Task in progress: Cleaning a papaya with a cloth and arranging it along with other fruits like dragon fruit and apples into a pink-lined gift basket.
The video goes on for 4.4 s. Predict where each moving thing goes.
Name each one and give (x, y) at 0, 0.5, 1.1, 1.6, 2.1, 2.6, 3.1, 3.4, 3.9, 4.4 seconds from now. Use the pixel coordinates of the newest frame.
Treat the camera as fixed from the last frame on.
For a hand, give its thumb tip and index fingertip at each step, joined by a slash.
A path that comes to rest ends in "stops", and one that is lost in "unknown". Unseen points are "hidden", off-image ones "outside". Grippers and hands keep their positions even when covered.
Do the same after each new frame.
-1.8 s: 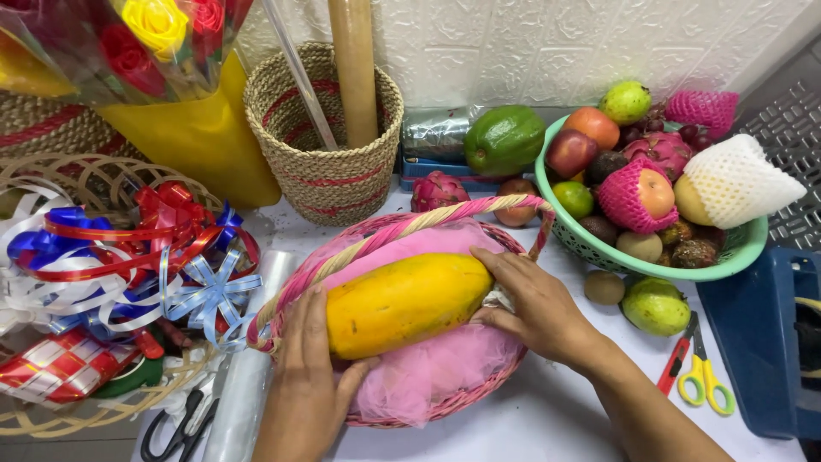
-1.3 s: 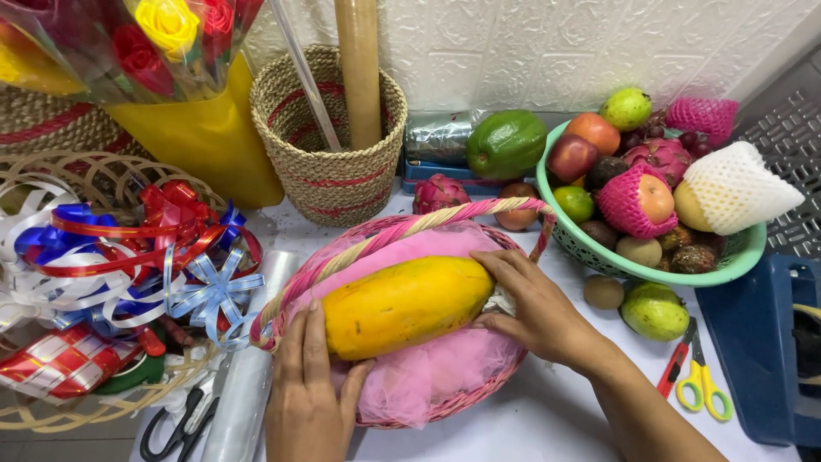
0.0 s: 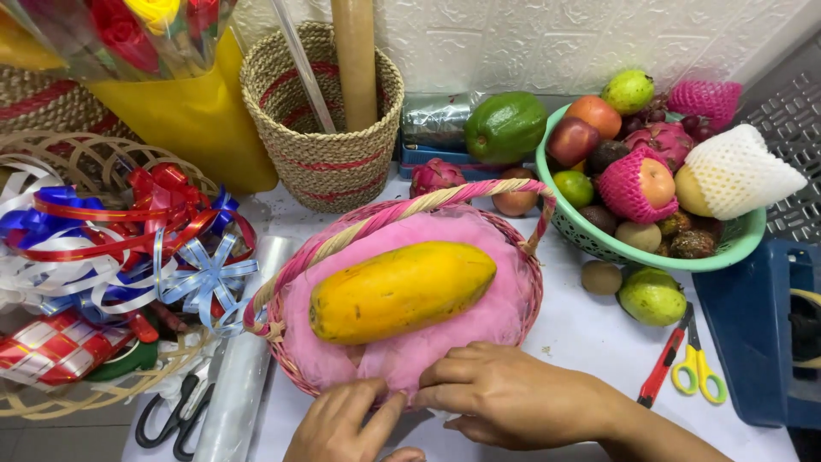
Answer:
white cleaning cloth: (440, 411) (450, 409) hidden hidden hidden hidden hidden hidden hidden (502, 291)
pink tulle lining: (410, 353) (405, 352) (416, 358) (416, 355) (420, 354) (423, 357) (406, 357) (406, 359) (430, 369) (430, 369)
left hand: (424, 451)/(401, 393) (409, 444)/(395, 379) (373, 247)/(360, 271) (355, 226)/(370, 240) (359, 231)/(349, 226) (374, 294)/(338, 242) (385, 396)/(337, 348) (401, 410)/(382, 388) (387, 371)/(332, 330) (377, 344)/(307, 270)
right hand: (451, 424)/(411, 401) (441, 427)/(406, 398) (444, 232)/(428, 225) (413, 223)/(398, 226) (404, 218)/(378, 213) (455, 228)/(435, 226) (459, 339)/(444, 337) (449, 400)/(439, 388) (484, 328)/(482, 308) (475, 302)/(472, 250)

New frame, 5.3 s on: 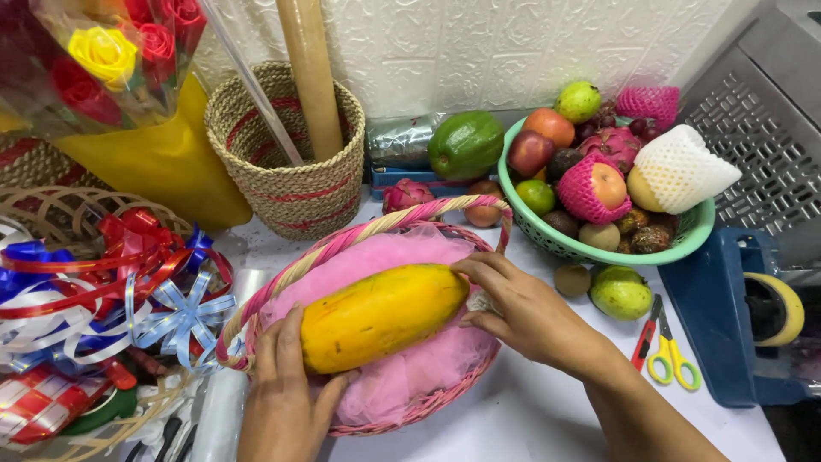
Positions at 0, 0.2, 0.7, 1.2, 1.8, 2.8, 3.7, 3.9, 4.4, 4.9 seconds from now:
white cleaning cloth: (480, 302) (506, 311) hidden hidden hidden hidden hidden hidden (527, 304) (541, 318)
left hand: (351, 375)/(296, 305) (360, 376)/(296, 308) (463, 426)/(448, 366) (467, 433)/(461, 369) (540, 402)/(543, 362) (507, 415)/(511, 366) (508, 411)/(513, 367) (508, 409)/(512, 365) (507, 410)/(512, 366) (503, 415)/(507, 368)
right hand: (467, 318)/(455, 268) (488, 329)/(486, 297) (519, 292)/(513, 283) (514, 301)/(510, 286) (513, 301)/(510, 283) (511, 311)/(508, 283) (517, 304)/(513, 284) (516, 305)/(513, 284) (527, 300)/(522, 281) (592, 293)/(588, 279)

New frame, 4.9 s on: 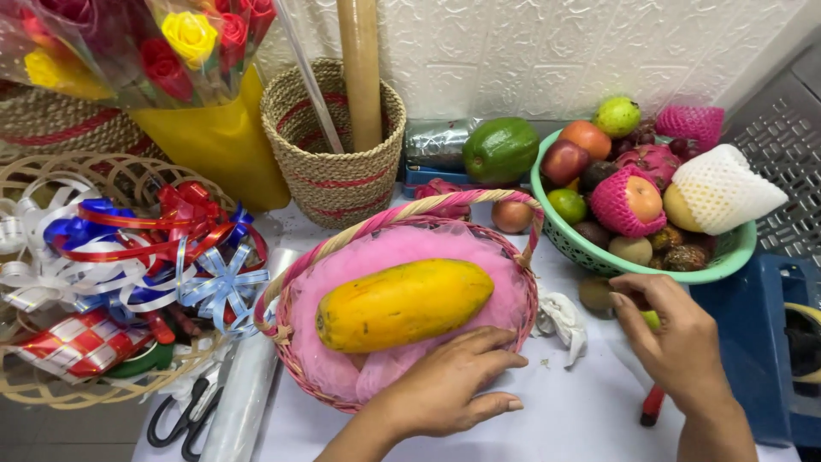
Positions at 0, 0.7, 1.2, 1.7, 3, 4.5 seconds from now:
green guava: (648, 316) (648, 316) (648, 316) (643, 315) (673, 306) (673, 306)
apple in pink foam net: (630, 201) (630, 201) (630, 201) (630, 201) (630, 201) (740, 172)
right hand: (617, 300)/(614, 286) (681, 321)/(709, 309) (632, 331)/(684, 321) (617, 330)/(668, 322) (653, 310)/(672, 299) (738, 170)/(754, 129)

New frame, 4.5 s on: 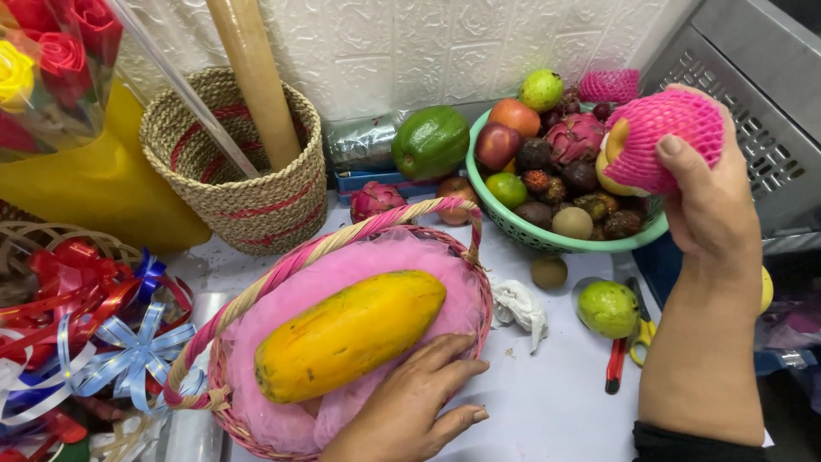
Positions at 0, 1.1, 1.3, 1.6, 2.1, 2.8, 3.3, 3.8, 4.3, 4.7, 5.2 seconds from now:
apple in pink foam net: (663, 141) (543, 319) (534, 306) (539, 309) (553, 309) stops
yellow pear in white foam net: (612, 173) (612, 173) (612, 173) (612, 173) (612, 173) (641, 152) (628, 153) (632, 154) (704, 76) (672, 72) (551, 77)
right hand: (662, 142)/(670, 94) (547, 357)/(525, 296) (529, 345)/(525, 278) (535, 362)/(530, 277) (590, 320)/(589, 260) (622, 150)/(660, 99) (597, 189)/(637, 106) (611, 180)/(648, 102) (668, 97)/(739, 12) (645, 88)/(696, 15) (535, 103)/(557, 17)

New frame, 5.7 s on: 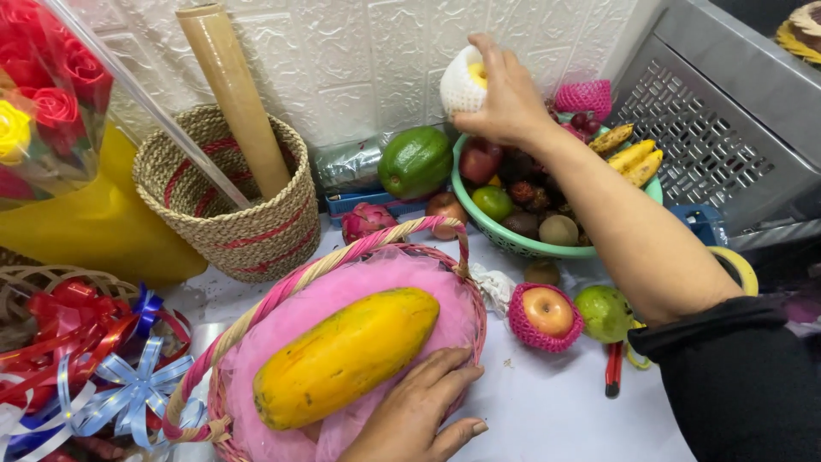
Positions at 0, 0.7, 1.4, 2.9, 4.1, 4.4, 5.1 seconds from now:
yellow pear in white foam net: (468, 85) (464, 94) (386, 101) (340, 174) (348, 171) stops
right hand: (459, 120)/(472, 38) (451, 125)/(472, 56) (382, 145)/(383, 49) (324, 210)/(326, 133) (405, 148)/(390, 105) (518, 138)/(511, 119) (534, 170)/(562, 116)

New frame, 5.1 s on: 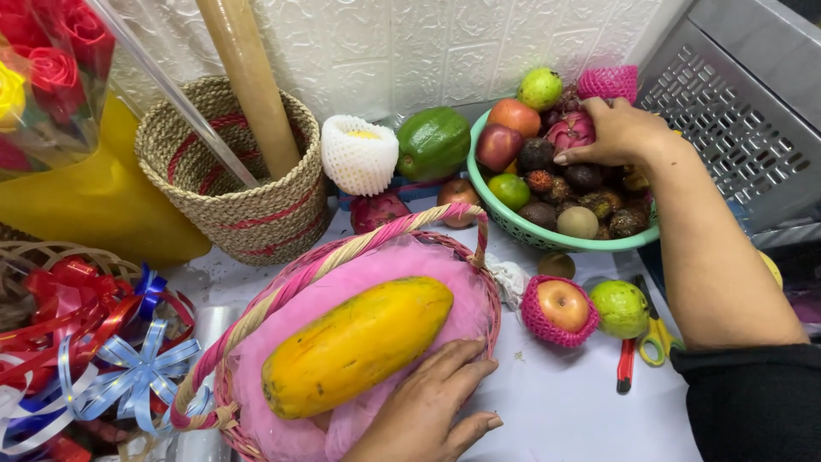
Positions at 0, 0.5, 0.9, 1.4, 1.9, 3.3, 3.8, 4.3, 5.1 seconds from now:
large pink dragon fruit: (572, 133) (581, 134) (597, 117) (637, 101) (626, 141) (568, 442) (582, 443) (580, 442) (576, 439)
right hand: (552, 159)/(584, 103) (560, 161)/(592, 108) (587, 116)/(610, 104) (649, 84)/(631, 86) (660, 133)/(617, 116) outside/(533, 416) outside/(546, 415) outside/(545, 403) (542, 115)/(566, 101)

